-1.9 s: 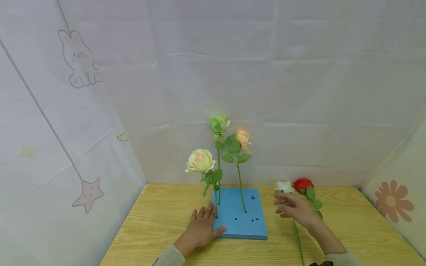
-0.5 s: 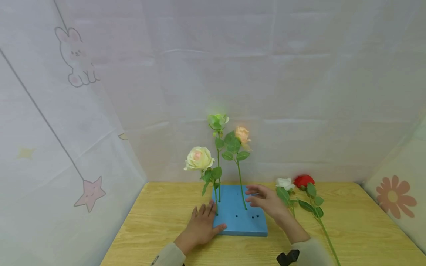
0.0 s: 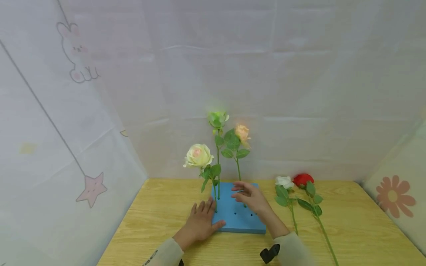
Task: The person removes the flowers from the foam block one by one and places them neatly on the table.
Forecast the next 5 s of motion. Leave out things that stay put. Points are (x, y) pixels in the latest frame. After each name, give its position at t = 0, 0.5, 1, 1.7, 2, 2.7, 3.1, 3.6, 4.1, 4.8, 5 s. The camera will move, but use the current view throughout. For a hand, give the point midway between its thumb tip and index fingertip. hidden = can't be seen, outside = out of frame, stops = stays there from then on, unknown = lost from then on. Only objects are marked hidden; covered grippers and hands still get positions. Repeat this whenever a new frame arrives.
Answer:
cream-yellow rose with stem: (209, 172) (209, 172) (209, 172) (209, 173) (209, 172) (211, 173) (214, 175) (218, 166) (227, 164) (239, 169) (242, 170)
right hand: (227, 189) (220, 187) (212, 187) (206, 191) (205, 192) (206, 189) (206, 189) (208, 182) (217, 182) (231, 189) (235, 192)

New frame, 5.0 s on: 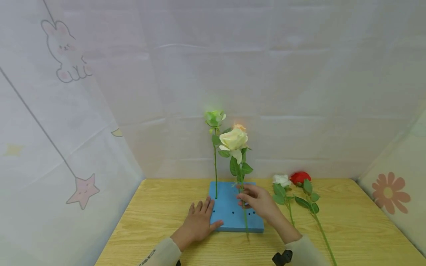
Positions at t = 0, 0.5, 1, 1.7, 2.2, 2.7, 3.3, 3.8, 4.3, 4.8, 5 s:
cream-yellow rose with stem: (240, 170) (250, 173) (261, 175) (279, 181) (289, 185) (303, 189) (326, 191) (332, 194) (332, 195) (331, 198) (331, 199)
right hand: (232, 191) (243, 195) (255, 197) (276, 203) (292, 208) (309, 206) (322, 209) (330, 213) stops

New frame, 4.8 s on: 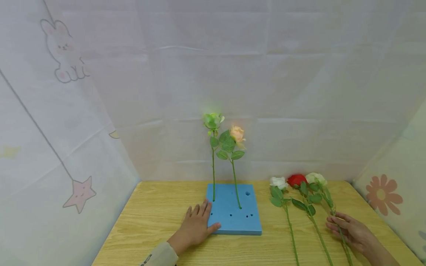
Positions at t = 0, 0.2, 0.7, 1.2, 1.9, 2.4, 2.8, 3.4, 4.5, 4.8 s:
right hand: (324, 218) (326, 218) (325, 220) (331, 218) (320, 204) (300, 198) (286, 194) (267, 191) (250, 186) (248, 184)

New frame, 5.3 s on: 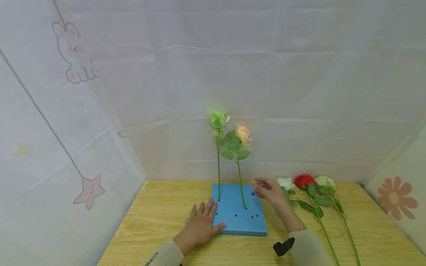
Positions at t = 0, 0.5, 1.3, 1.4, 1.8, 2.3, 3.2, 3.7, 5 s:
peach rose with stem: (238, 160) (238, 160) (238, 160) (238, 160) (238, 160) (238, 161) (241, 161) (243, 158) (267, 164)
right hand: (249, 182) (245, 181) (239, 180) (239, 180) (236, 180) (233, 180) (234, 182) (234, 179) (255, 185)

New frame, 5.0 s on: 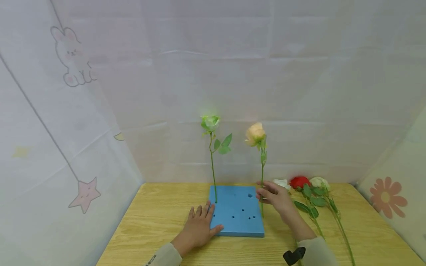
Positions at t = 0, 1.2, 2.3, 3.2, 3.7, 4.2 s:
peach rose with stem: (263, 165) (292, 173) (325, 183) (342, 188) (350, 190) (355, 193)
right hand: (251, 186) (282, 194) (314, 206) (338, 214) (340, 217) (349, 219)

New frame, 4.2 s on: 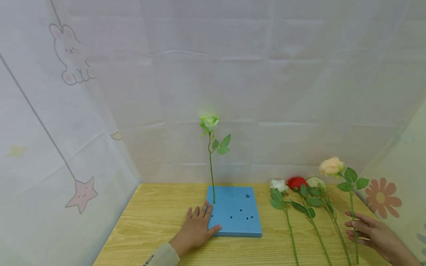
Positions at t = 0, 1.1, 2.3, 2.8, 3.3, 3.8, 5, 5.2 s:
peach rose with stem: (351, 193) (357, 203) hidden hidden (346, 209) stops

